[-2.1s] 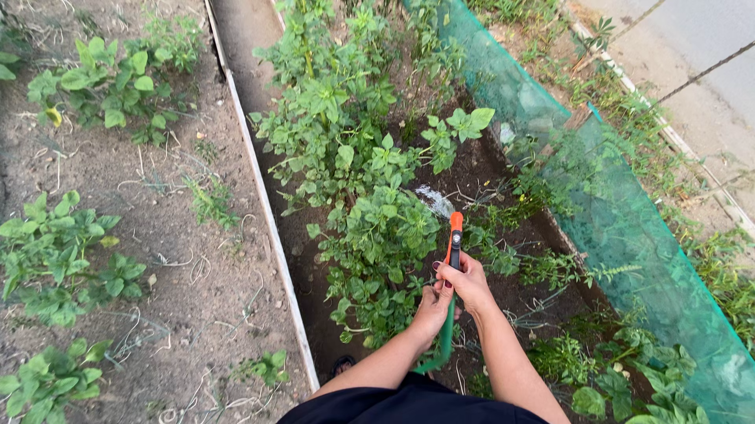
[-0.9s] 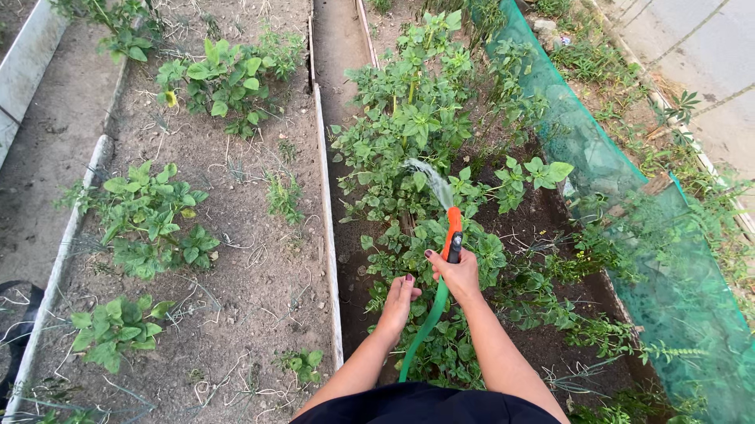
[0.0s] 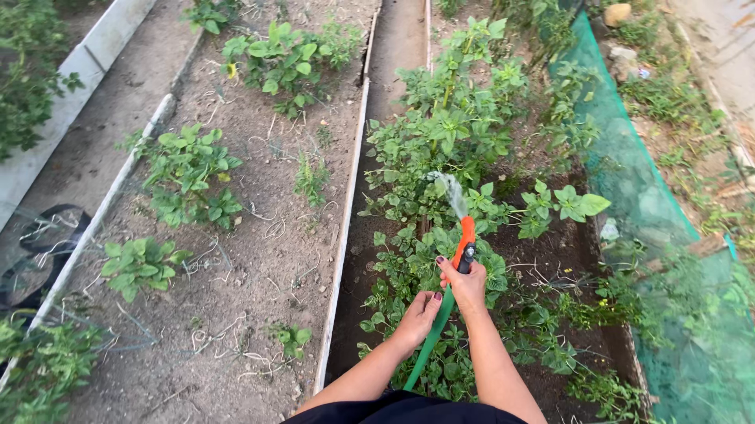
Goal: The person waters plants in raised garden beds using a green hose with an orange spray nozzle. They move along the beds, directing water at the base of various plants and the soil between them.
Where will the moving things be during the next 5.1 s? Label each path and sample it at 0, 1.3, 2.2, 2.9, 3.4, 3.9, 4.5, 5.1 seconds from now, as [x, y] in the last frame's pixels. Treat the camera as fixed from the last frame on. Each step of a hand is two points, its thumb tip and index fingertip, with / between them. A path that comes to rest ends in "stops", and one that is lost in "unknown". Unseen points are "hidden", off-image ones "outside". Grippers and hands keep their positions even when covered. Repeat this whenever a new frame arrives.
green hose with orange spray nozzle: [464, 247] [478, 265] [453, 319] [461, 357] [465, 362] [414, 342] [365, 254] [359, 203]
left hand: [438, 295]/[439, 299] [466, 307]/[461, 305] [436, 354]/[442, 376] [425, 396]/[425, 397] [441, 402]/[438, 401] [406, 394]/[408, 391] [329, 335]/[345, 332] [340, 259]/[347, 264]
right hand: [441, 259]/[447, 268] [458, 274]/[465, 286] [444, 324]/[436, 339] [451, 374]/[446, 382] [453, 379]/[448, 385] [405, 370]/[402, 371] [355, 269]/[353, 272] [354, 218]/[355, 226]

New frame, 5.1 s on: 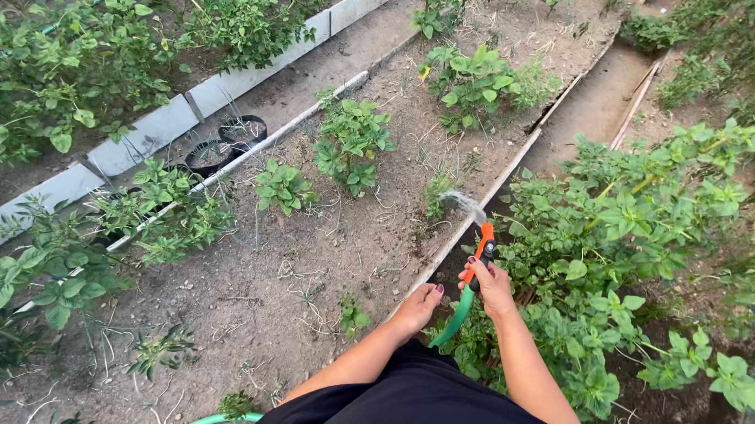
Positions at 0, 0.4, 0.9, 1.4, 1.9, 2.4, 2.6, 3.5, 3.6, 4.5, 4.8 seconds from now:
green hose with orange spray nozzle: [484, 250] [476, 239] [467, 244] [472, 244] [466, 241] [450, 257] [446, 257] [414, 227] [409, 222] [418, 222] [425, 229]
left hand: [441, 287]/[441, 295] [447, 277]/[443, 280] [461, 272]/[454, 276] [460, 275]/[447, 266] [459, 272]/[451, 266] [448, 281]/[436, 284] [445, 281]/[434, 285] [418, 259]/[408, 253] [411, 254]/[401, 248] [419, 256]/[413, 251] [420, 264]/[413, 259]
right hand: [473, 259]/[467, 266] [465, 249]/[462, 254] [457, 257]/[455, 262] [459, 254]/[457, 258] [455, 253]/[452, 261] [444, 259]/[441, 272] [440, 260]/[438, 273] [410, 242]/[408, 249] [404, 239]/[403, 246] [412, 234]/[410, 241] [415, 240]/[413, 251]

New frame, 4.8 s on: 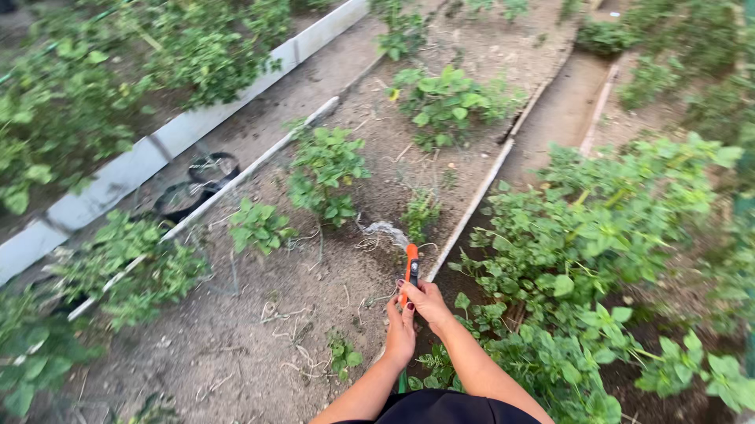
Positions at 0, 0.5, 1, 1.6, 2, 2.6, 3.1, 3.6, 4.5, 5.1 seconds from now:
green hose with orange spray nozzle: [410, 269] [419, 288] [408, 320] [412, 374] [419, 385] [434, 381] [404, 372] [356, 338] [295, 249] [283, 226]
left hand: [409, 307]/[402, 300] [412, 327]/[401, 312] [395, 362]/[383, 346] [367, 400]/[366, 390] [382, 403]/[377, 394] [403, 401]/[395, 390] [392, 395]/[387, 386] [361, 393]/[370, 383] [311, 293]/[311, 292] [301, 287]/[299, 290]
right hand: [402, 284]/[401, 295] [409, 309]/[405, 316] [398, 346]/[397, 354] [406, 395]/[411, 408] [414, 409]/[419, 420] [429, 405]/[431, 414] [399, 404]/[401, 412] [347, 380]/[349, 364] [289, 285]/[291, 276] [283, 253]/[283, 246]

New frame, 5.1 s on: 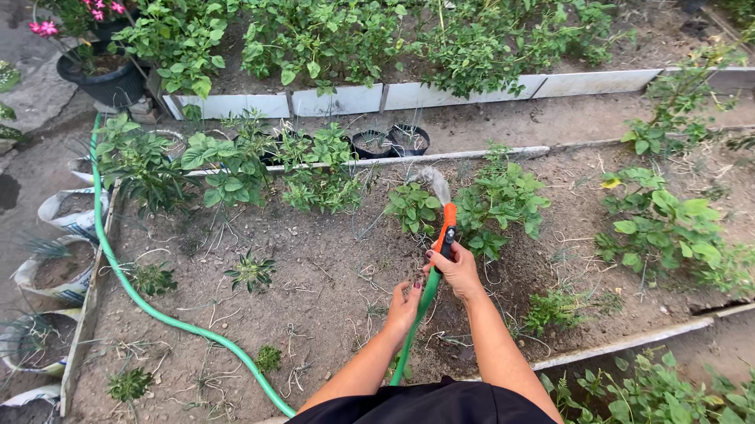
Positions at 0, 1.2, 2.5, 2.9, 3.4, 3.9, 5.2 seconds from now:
green hose with orange spray nozzle: [446, 233] [447, 243] [461, 272] [458, 289] [438, 320] [418, 327] [415, 300]
left hand: [417, 285]/[410, 283] [411, 293]/[406, 294] [430, 307]/[425, 308] [429, 328]/[428, 329] [414, 378]/[425, 379] [416, 402]/[421, 411] outside
right hand: [431, 253]/[433, 247] [437, 257]/[438, 257] [451, 285]/[452, 287] [445, 302]/[447, 303] [419, 336]/[423, 338] [394, 345]/[400, 349] [400, 303]/[402, 308]

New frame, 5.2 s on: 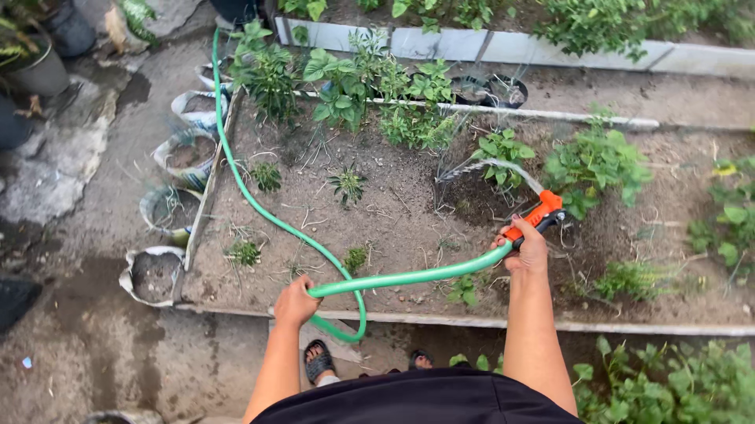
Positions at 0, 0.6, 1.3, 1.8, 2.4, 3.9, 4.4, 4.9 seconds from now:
green hose with orange spray nozzle: [534, 217] [515, 263] [504, 309] [472, 355] [461, 368] [499, 307] [566, 219] [551, 187]
left hand: [324, 292]/[310, 289] [320, 247]/[315, 240] [338, 234]/[341, 225] [344, 247]/[341, 237] [325, 255]/[325, 246] [332, 242]/[337, 231] [424, 263]/[415, 252] [493, 232]/[475, 232]
right hand: [515, 219]/[514, 225] [506, 261]/[503, 271] [500, 303]/[494, 312] [471, 346]/[460, 353] [460, 358]/[449, 366] [491, 297]/[483, 305] [542, 216]/[542, 218] [524, 188]/[528, 190]

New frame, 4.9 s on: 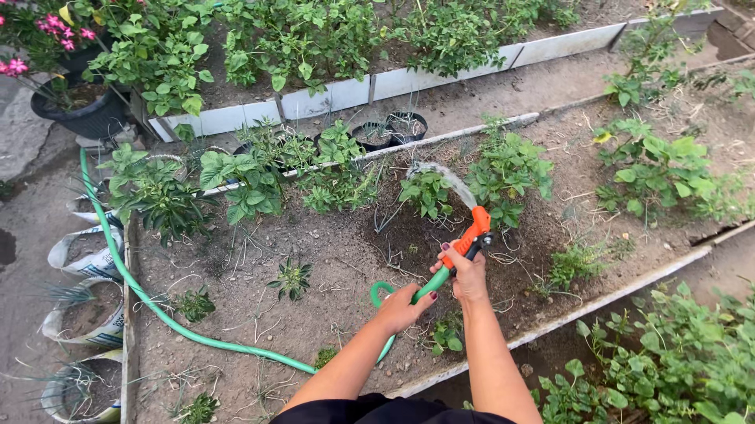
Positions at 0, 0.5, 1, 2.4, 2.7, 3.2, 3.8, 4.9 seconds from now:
green hose with orange spray nozzle: [468, 237] [456, 225] [434, 220] [378, 217] [376, 215] [384, 215] [388, 212] [400, 205]
left hand: [434, 299]/[419, 299] [437, 260]/[427, 254] [423, 257]/[417, 250] [376, 255]/[380, 256] [375, 252]/[378, 251] [380, 252]/[382, 254] [377, 259]/[384, 268] [375, 260]/[381, 274]
right hand: [445, 248]/[450, 247] [430, 234]/[435, 239] [413, 233]/[418, 238] [370, 232]/[368, 235] [369, 233]/[364, 235] [374, 234]/[374, 237] [380, 231]/[383, 235] [389, 222]/[392, 224]

